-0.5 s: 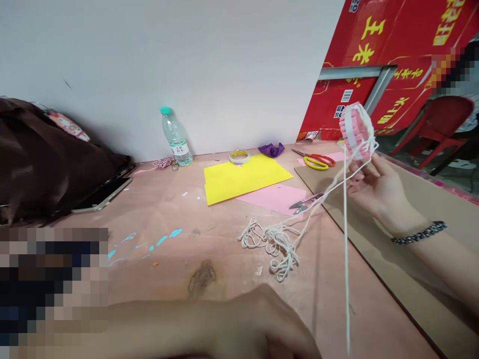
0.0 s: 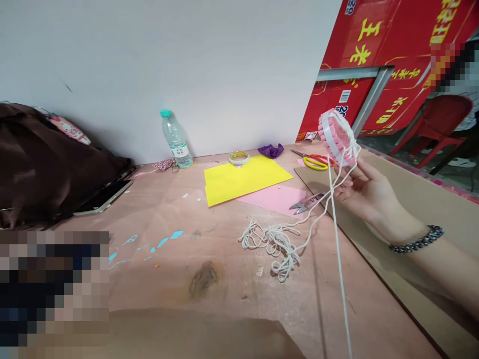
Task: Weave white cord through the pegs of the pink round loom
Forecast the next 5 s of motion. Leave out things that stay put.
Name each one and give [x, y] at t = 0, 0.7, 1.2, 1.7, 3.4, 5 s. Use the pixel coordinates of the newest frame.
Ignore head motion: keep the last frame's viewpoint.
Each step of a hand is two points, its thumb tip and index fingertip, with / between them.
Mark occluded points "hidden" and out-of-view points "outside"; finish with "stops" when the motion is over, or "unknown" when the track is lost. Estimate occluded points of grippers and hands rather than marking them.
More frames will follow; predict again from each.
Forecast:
pink round loom: [338, 138] [288, 178] [276, 197] [277, 188] [285, 196] [268, 183]
right hand: [351, 159]/[346, 162] [317, 188]/[313, 195] [306, 201]/[299, 206] [313, 197]/[318, 185] [304, 207]/[297, 201] [330, 344]/outside

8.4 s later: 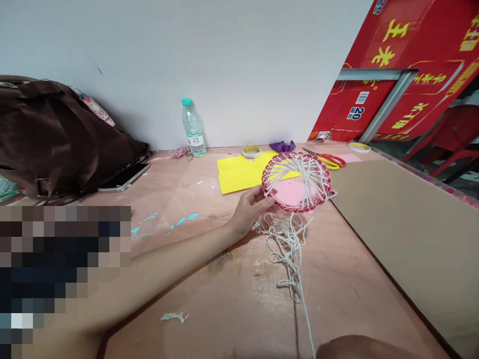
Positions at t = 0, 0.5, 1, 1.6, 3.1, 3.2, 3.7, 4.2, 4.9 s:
pink round loom: [296, 182] [296, 182] [297, 183] [295, 185] [297, 183] [297, 183] [298, 185] [299, 185] [301, 172]
white cord: hidden hidden [287, 246] [286, 247] [287, 238] [286, 238] [287, 237] [288, 235] [288, 231]
left hand: [278, 200]/[277, 190] [277, 200]/[277, 192] [276, 201]/[276, 191] [273, 199]/[275, 190] [275, 200]/[275, 195] [275, 200]/[275, 195] [276, 201]/[275, 196] [276, 202]/[276, 197] [286, 208]/[288, 208]

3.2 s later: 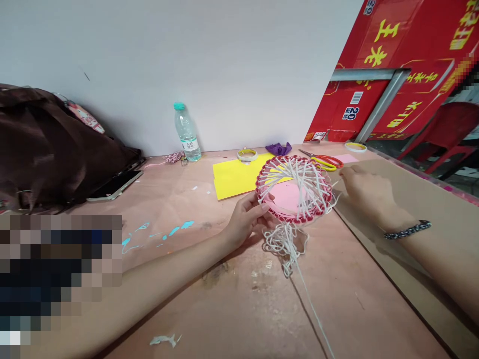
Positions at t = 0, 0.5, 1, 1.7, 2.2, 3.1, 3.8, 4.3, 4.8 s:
pink round loom: [294, 188] [295, 190] [296, 191] [298, 177] [355, 135] [298, 183] [301, 200] [298, 196] [296, 194]
left hand: [272, 207]/[272, 201] [273, 208]/[272, 202] [273, 209]/[273, 203] [284, 216]/[286, 215] [274, 210]/[275, 214] [271, 205]/[270, 189] [274, 206]/[278, 196] stops
right hand: [343, 183]/[335, 178] [312, 207]/[318, 215] unknown

